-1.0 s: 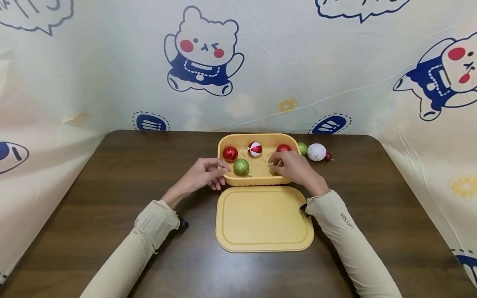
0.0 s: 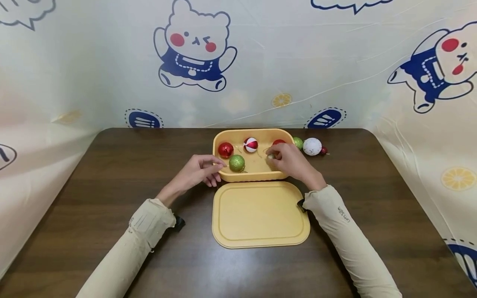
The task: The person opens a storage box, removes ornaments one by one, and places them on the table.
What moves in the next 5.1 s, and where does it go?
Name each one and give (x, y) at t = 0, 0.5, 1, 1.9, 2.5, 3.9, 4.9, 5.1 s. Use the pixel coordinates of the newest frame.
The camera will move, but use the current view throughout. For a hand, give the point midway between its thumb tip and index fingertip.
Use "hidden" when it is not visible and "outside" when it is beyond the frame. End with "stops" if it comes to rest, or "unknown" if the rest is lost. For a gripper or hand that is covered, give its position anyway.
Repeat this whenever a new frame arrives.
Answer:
small gold ornament: (273, 156) (270, 155) (272, 151) (280, 148) (286, 148) (320, 137) (336, 145) (336, 150)
right hand: (261, 158) (259, 153) (264, 151) (271, 148) (277, 148) (314, 137) (331, 145) (331, 149)

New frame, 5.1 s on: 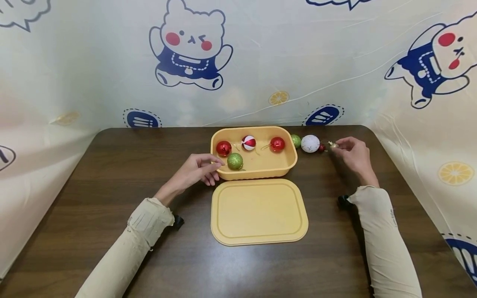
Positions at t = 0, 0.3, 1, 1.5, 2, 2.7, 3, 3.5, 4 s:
right hand: (329, 146) (326, 148) (329, 146) (316, 140) (296, 140) (255, 143) (247, 146) (233, 149) (227, 155)

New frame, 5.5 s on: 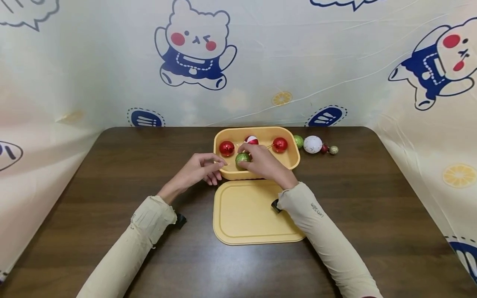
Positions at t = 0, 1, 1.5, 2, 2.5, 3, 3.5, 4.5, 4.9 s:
green glitter ornament: (243, 161) (269, 155) (279, 154) (291, 153) (300, 153) (306, 152) stops
right hand: (231, 158) (258, 154) (268, 153) (280, 152) (291, 152) (298, 148) stops

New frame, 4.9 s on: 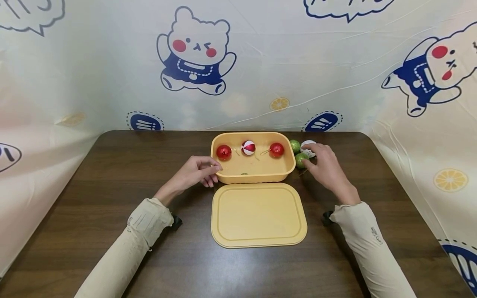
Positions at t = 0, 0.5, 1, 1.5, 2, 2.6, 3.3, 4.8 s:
shiny red ornament: (277, 150) (277, 150) (277, 150) (276, 151) (276, 156) (276, 157) (276, 157) (300, 148)
right hand: (296, 154) (288, 154) (275, 149) (265, 152) (265, 155) (265, 155) (264, 155) (294, 143)

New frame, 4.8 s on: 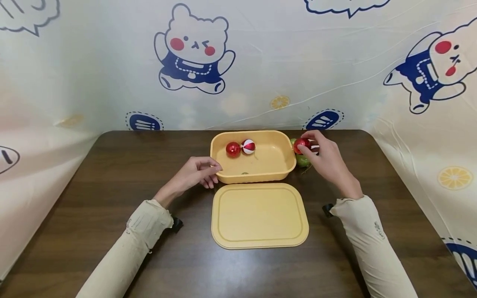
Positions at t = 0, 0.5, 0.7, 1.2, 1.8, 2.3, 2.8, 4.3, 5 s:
shiny red ornament: (301, 147) (320, 149) (322, 150) (324, 157) (316, 161) stops
right hand: (294, 142) (310, 146) (314, 144) (314, 154) (310, 158) (311, 159) (312, 153) (242, 145) (240, 152)

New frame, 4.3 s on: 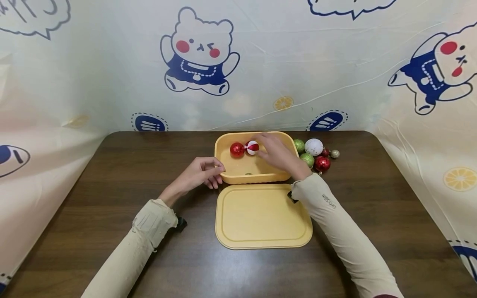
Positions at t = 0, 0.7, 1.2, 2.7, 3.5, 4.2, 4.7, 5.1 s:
red and white striped ornament: (252, 147) (255, 153) (264, 151) (311, 145) (343, 156) (339, 164) stops
right hand: (246, 146) (244, 153) (253, 147) (303, 143) (336, 152) (334, 160) stops

